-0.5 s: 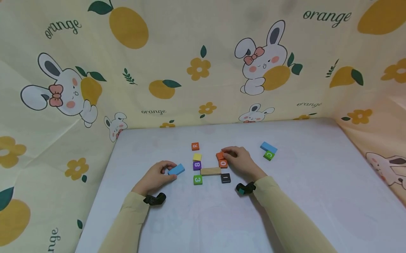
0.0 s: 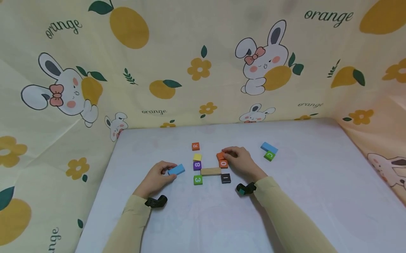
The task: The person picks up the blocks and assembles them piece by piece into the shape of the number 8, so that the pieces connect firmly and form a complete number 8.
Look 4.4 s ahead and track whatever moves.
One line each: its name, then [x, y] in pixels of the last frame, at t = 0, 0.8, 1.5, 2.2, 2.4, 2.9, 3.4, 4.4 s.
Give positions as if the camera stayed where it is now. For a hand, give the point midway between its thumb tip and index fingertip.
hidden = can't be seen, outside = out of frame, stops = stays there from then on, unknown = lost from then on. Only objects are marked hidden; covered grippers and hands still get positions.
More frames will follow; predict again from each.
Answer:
blue rectangular block: [176, 170] [176, 169] [190, 150] [208, 147] [209, 148] stops
left hand: [180, 171] [179, 170] [193, 150] [211, 147] [212, 148] stops

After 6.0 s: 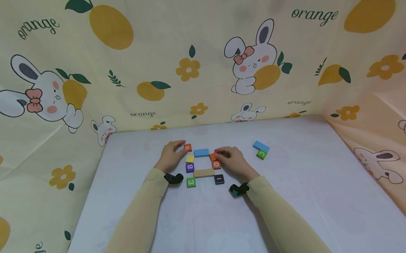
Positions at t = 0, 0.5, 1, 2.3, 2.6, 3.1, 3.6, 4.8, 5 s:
orange letter R block: [188, 148] [184, 146] [173, 160] [190, 194] [192, 193] stops
left hand: [190, 146] [187, 146] [176, 160] [193, 195] stops
right hand: [219, 153] [219, 154] [219, 154] [219, 153] [218, 153] [218, 153] [219, 154] [266, 154] [266, 154]

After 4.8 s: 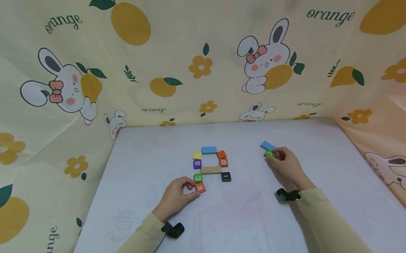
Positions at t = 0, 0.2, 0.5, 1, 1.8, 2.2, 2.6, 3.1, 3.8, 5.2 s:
green letter C block: [269, 155] [269, 154] [269, 155] [265, 160] [235, 187] [230, 188] [228, 187] stops
right hand: [274, 154] [274, 154] [273, 156] [269, 162] [239, 189] [236, 190] [234, 190] [233, 190] [233, 190] [240, 181]

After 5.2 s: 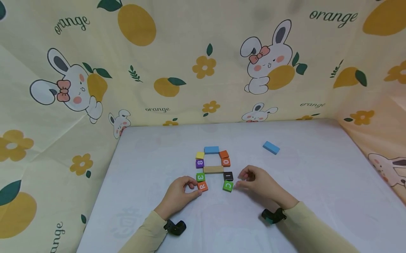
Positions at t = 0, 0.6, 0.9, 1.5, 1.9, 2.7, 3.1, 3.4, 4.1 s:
blue rectangular block: [271, 148] [271, 148] [271, 148] [271, 147] [271, 147] [270, 151] [255, 156] [236, 167] [218, 190]
right hand: [242, 180] [270, 152] [275, 147] [277, 147] [276, 148] [275, 154] [260, 159] [242, 171] [223, 193]

